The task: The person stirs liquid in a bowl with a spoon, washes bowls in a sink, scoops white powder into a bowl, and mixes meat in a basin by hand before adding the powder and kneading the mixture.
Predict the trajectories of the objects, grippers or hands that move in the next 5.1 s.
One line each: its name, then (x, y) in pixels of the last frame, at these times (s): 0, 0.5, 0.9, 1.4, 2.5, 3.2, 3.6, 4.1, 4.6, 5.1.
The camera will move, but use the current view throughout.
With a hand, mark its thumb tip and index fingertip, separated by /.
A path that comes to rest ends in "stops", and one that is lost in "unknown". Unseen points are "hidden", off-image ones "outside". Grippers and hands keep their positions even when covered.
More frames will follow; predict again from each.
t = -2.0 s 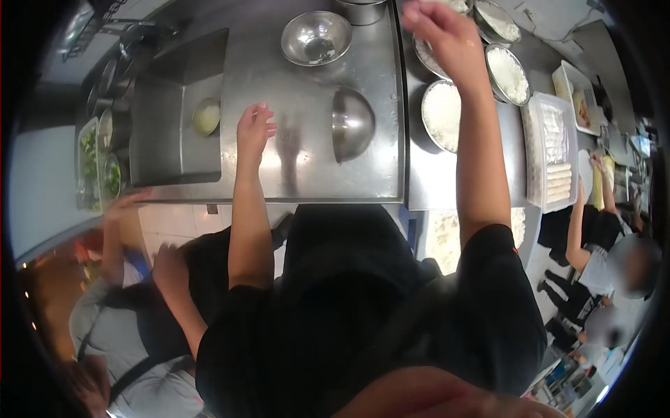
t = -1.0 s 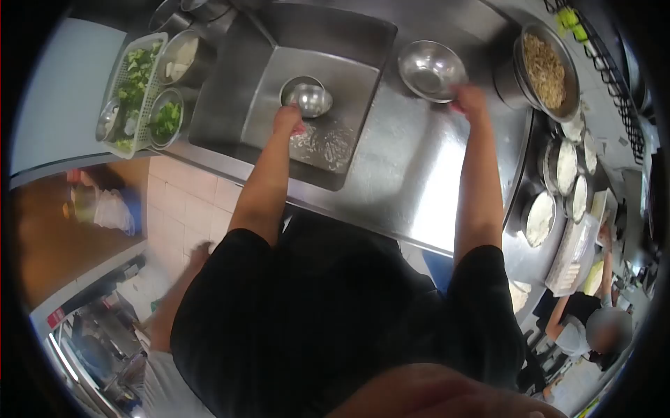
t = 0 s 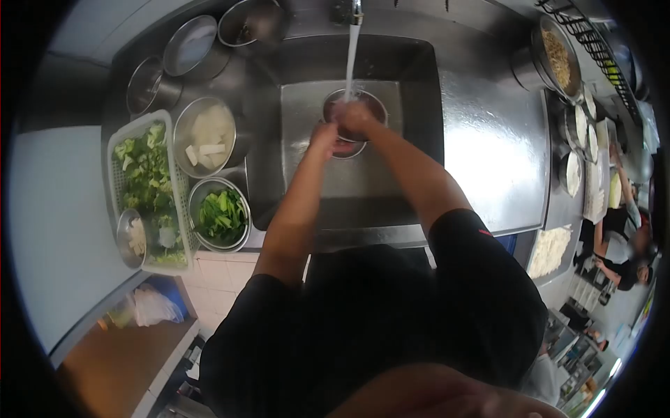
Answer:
large steel bowl: (356, 113) (348, 118) (358, 126) (371, 138) (359, 189) (367, 203) hidden hidden hidden (351, 296)
small steel bowl: (348, 146) (348, 146) (349, 124) (298, 99) stops
left hand: (332, 119)/(336, 123) (326, 122)/(331, 121) (341, 136)/(340, 137) (344, 101)/(344, 101) (341, 186)/(347, 162) (384, 233)/(393, 210) (431, 323)/(444, 311) (407, 363)/(416, 353) (406, 361)/(411, 349) (407, 303)/(407, 279)
right hand: (341, 122)/(343, 116) (369, 120)/(371, 107) (411, 183)/(405, 165) (390, 148)/(391, 145) (396, 110)/(397, 111) (448, 306)/(461, 291) (443, 343)/(445, 337) (324, 378)/(321, 375) (294, 389)/(290, 388) (278, 385)/(274, 383)

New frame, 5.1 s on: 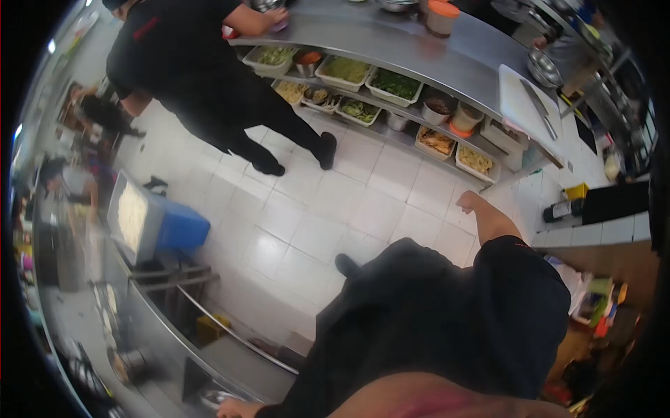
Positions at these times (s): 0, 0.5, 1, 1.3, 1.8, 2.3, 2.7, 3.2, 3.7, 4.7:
large steel bowl: (218, 399) (240, 399) (267, 208) (226, 81) (205, 60) (188, 66) (190, 93) (151, 207) (141, 236) (143, 234)
purple cloth: (278, 21) (278, 21) (264, 12) (212, 21) (177, 29) (159, 59) (178, 47) hidden hidden hidden
gray tub of rice: (133, 216) (133, 216) (133, 216) (133, 216) (133, 216) (133, 216) (133, 216) (133, 216) (133, 216) (136, 203)
left hand: (193, 370)/(198, 367) (258, 391)/(251, 385) (267, 215)/(266, 217) (224, 88)/(213, 96) (198, 64)/(197, 67) (184, 75)/(190, 75) (181, 95)/(190, 99) (150, 205)/(154, 204) (142, 237)/(147, 236) (140, 231)/(146, 228)
right hand: (456, 203)/(460, 207) (394, 185)/(395, 185) (279, 15)/(284, 9) (245, 46)/(242, 45) (206, 63)/(204, 65) (196, 57)/(194, 64) (211, 83)/(215, 87) (189, 97)/(194, 95) (114, 183)/(113, 182) (113, 180)/(114, 183)

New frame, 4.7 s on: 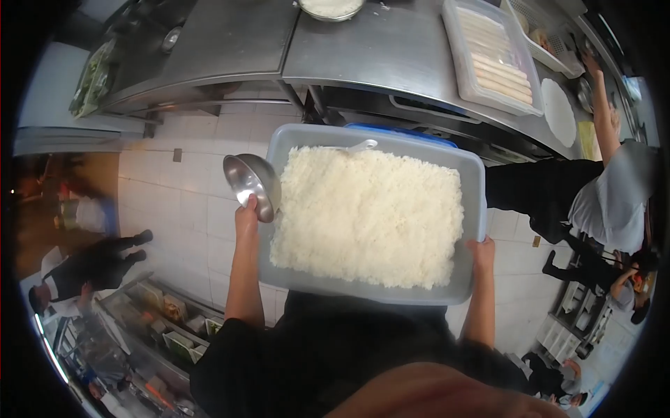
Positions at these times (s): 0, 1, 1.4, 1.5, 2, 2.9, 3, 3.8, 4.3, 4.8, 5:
large steel bowl: (251, 186) (211, 27) (217, 12) (217, 12) (152, 40) (284, 232) (318, 256) (322, 289) (376, 273) stops
gray tub of rice: (370, 215) (365, 98) (352, 89) (351, 88) (351, 72) (332, 72) stops
blue plastic lid: hidden (431, 238) (431, 238) (431, 238) (431, 238) (438, 198) (438, 198) (469, 143) (457, 142) (461, 147) (460, 149)
left hand: (252, 192)/(259, 197) (200, 49)/(207, 55) (208, 26)/(208, 34) (207, 24)/(206, 33) (157, 55)/(165, 51) (292, 246)/(291, 240) (319, 267)/(318, 263) (326, 305)/(326, 302) (381, 290)/(381, 285) (373, 289)/(374, 283) (379, 289)/(381, 286)
right hand: (470, 243)/(472, 234) (517, 154)/(512, 153) (493, 135)/(486, 137) (492, 135)/(484, 137) (487, 117)/(471, 114) (468, 234)/(464, 239) (468, 237)/(465, 238) (510, 160)/(506, 158) (514, 158)/(505, 155) (488, 187)/(477, 188) (475, 178)/(466, 178)

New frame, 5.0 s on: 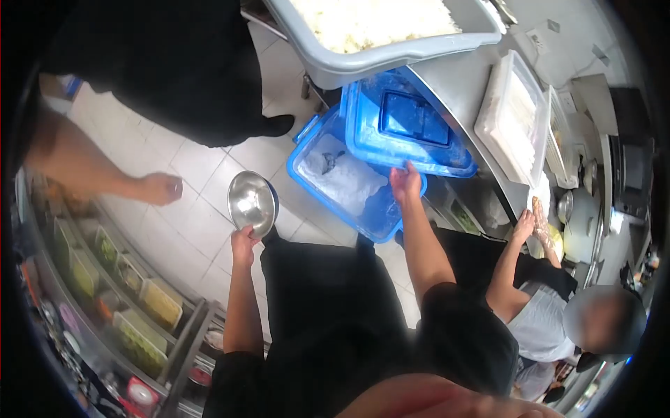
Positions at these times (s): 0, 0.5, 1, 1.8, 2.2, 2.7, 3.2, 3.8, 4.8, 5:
large steel bowl: (252, 204) (271, 238) (269, 225) (261, 206) (268, 204) (263, 205) (332, 158) (389, 174) (362, 162) (346, 157)
blue plastic lid: (410, 123) (432, 122) stops
metal scoop: (326, 162) (326, 162) (326, 162) (344, 172) (339, 153) (333, 159) (384, 177) (408, 182) (425, 175) (423, 182)
left hand: (250, 226)/(255, 225) (272, 259)/(275, 255) (272, 243)/(277, 241) (266, 221)/(270, 220) (270, 220)/(271, 217) (268, 223)/(258, 217) (324, 170)/(313, 144) (375, 186)/(366, 155) (351, 182)/(336, 155) (335, 179)/(322, 152)
right hand: (412, 160)/(403, 159) (421, 125)/(418, 120) (353, 171)/(353, 164) (358, 175)/(363, 177) (347, 161)/(354, 161) (344, 170)/(348, 176) (404, 198)/(407, 208) (434, 193)/(433, 191) (451, 194)/(455, 192) (441, 199)/(447, 202)

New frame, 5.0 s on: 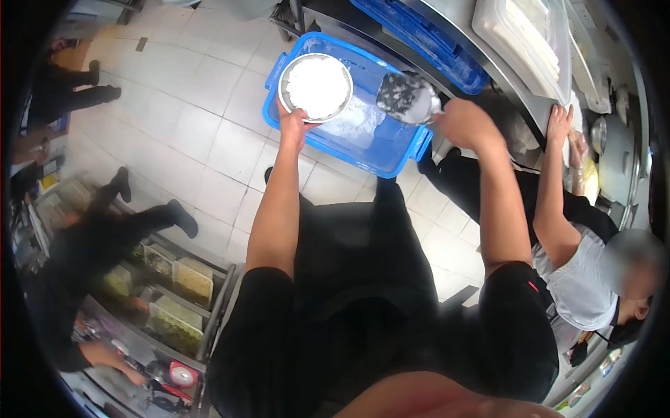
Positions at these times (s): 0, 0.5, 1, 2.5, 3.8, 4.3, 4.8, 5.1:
large steel bowl: (315, 88) (296, 92) (287, 96) (348, 91) (275, 110) (232, 105) (235, 97) (227, 103)
blue plastic lid: (424, 40) (424, 40) (424, 40) (424, 40) (424, 40) (424, 40) (412, 47) (416, 53)
metal scoop: (407, 98) (350, 100) (326, 96) (395, 90) (334, 106) stops
left hand: (306, 114)/(288, 90) (285, 118)/(269, 100) (281, 122)/(262, 105) (339, 120)/(317, 91) (271, 145)/(248, 117) (216, 145)/(208, 108) (221, 139)/(216, 104) (209, 140)/(210, 107)
right hand: (434, 116)/(446, 120) (360, 107)/(361, 107) (342, 104)/(348, 106) (446, 113)/(453, 111) (387, 117)/(391, 120) (405, 118)/(405, 125) (428, 52)/(418, 53) (425, 68)/(420, 65)

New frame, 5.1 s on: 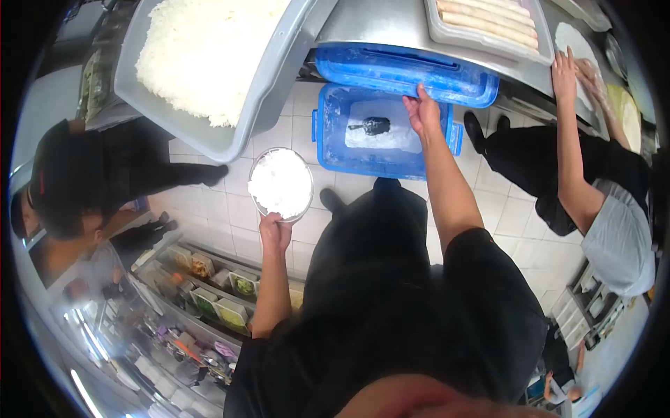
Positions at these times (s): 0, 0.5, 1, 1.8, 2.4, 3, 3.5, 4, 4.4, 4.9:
large steel bowl: (281, 185) (231, 198) (204, 193) (386, 163) (497, 129) (539, 115) (534, 56) stops
gray tub of rice: (209, 61) (209, 61) (209, 61) (209, 61) (209, 61) (209, 61) (209, 61) (209, 61) (209, 61) (276, 27)
blue plastic lid: (406, 73) (382, 127) (394, 127) (401, 132) stops
clear container of spring rolls: (489, 23) (489, 23) (489, 23) (489, 23) (489, 23) outside outside stops
left hand: (279, 216)/(270, 190) (229, 228)/(231, 207) (201, 226)/(202, 201) (347, 174)/(364, 148) (462, 98)/(468, 86) outside/(507, 18) (409, 99)/(424, 108) (258, 154)/(266, 157) (135, 147)/(144, 142) (135, 9)/(147, 11)
right hand: (419, 85)/(414, 82) (393, 169)/(388, 166) (395, 169)/(390, 176) (419, 182)/(420, 190) (508, 164)/(509, 174) (547, 142)/(550, 151) (544, 86)/(546, 94) (527, 106)/(523, 106) (402, 83)/(393, 86) outside/(344, 18)

